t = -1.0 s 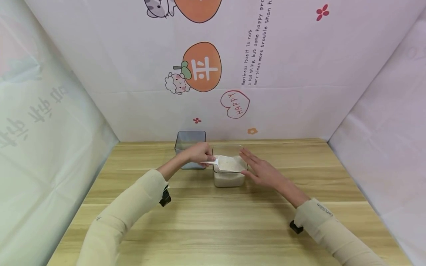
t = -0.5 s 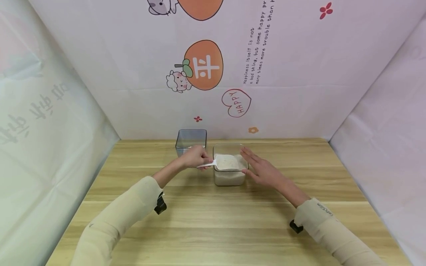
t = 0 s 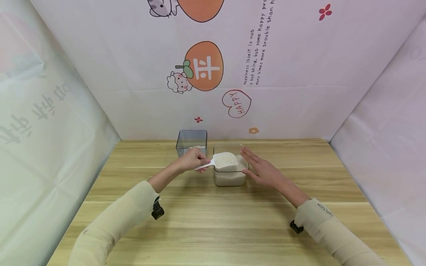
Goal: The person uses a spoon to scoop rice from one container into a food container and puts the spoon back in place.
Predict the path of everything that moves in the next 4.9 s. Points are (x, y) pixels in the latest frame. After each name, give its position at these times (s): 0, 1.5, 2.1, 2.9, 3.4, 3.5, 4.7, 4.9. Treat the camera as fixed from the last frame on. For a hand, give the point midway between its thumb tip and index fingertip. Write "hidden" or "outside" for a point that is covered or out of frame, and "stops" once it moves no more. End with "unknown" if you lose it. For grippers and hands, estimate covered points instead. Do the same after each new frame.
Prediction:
white plastic scoop: (220, 160) (185, 140) (180, 138) stops
left hand: (213, 165) (180, 145) (175, 143) stops

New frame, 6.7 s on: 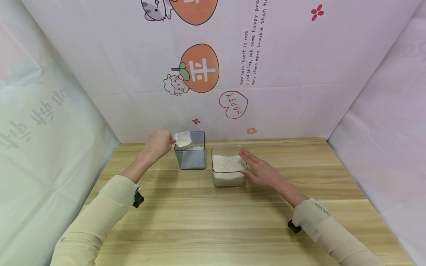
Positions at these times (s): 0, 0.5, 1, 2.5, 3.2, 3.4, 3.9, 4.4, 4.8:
white plastic scoop: (181, 138) (181, 138) (185, 136) (227, 153) (228, 158) (226, 159) (228, 162) (225, 163) (223, 162)
left hand: (177, 143) (176, 143) (178, 142) (222, 149) (231, 154) (229, 155) (233, 159) (225, 160) (223, 162)

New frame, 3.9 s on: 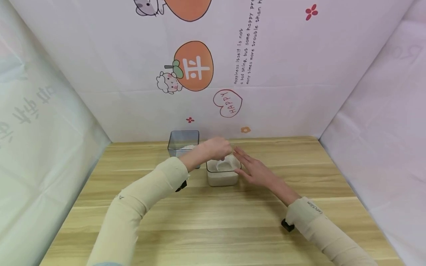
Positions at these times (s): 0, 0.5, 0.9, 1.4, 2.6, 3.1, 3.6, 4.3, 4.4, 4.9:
white plastic scoop: (222, 162) (219, 162) (218, 162) (217, 163) (214, 159) (209, 155) (197, 149) (171, 139) (168, 139) (161, 138)
left hand: (227, 158) (220, 159) (218, 162) (216, 163) (210, 161) (204, 158) (190, 152) (164, 141) (162, 140) (155, 139)

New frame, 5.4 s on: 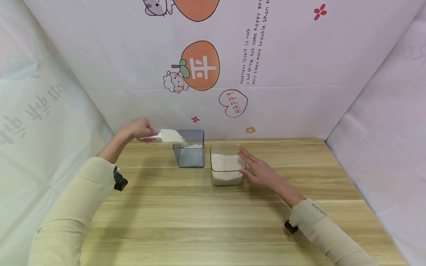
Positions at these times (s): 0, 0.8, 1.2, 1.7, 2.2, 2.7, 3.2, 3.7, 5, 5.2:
white plastic scoop: (166, 135) (165, 135) (165, 135) (166, 134) (166, 132) (175, 131) (185, 133) (207, 137) (228, 159) (228, 161)
left hand: (160, 137) (159, 136) (159, 135) (160, 135) (160, 133) (169, 131) (180, 134) (201, 138) (229, 155) (228, 156)

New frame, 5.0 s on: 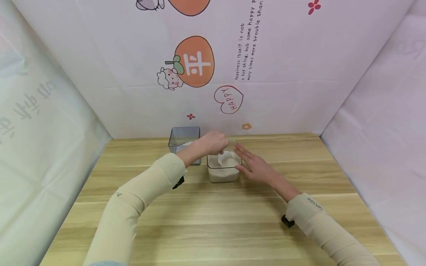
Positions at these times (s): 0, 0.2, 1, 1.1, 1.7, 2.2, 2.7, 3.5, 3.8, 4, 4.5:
white plastic scoop: (224, 157) (224, 158) (222, 159) (221, 159) (220, 159) (220, 160) (218, 160) (216, 157) (214, 156) (209, 155) (203, 152)
left hand: (225, 152) (224, 154) (222, 156) (221, 155) (220, 158) (218, 159) (216, 161) (212, 160) (207, 160) (204, 158) (196, 157)

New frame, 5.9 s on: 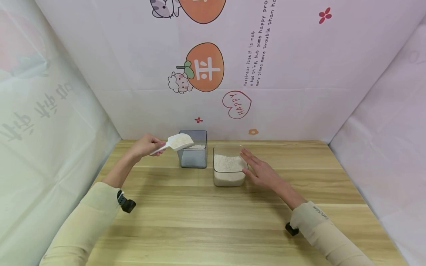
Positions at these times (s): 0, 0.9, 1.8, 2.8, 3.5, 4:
white plastic scoop: (174, 143) (169, 136) (172, 134) stops
left hand: (169, 146) (164, 140) (167, 138) stops

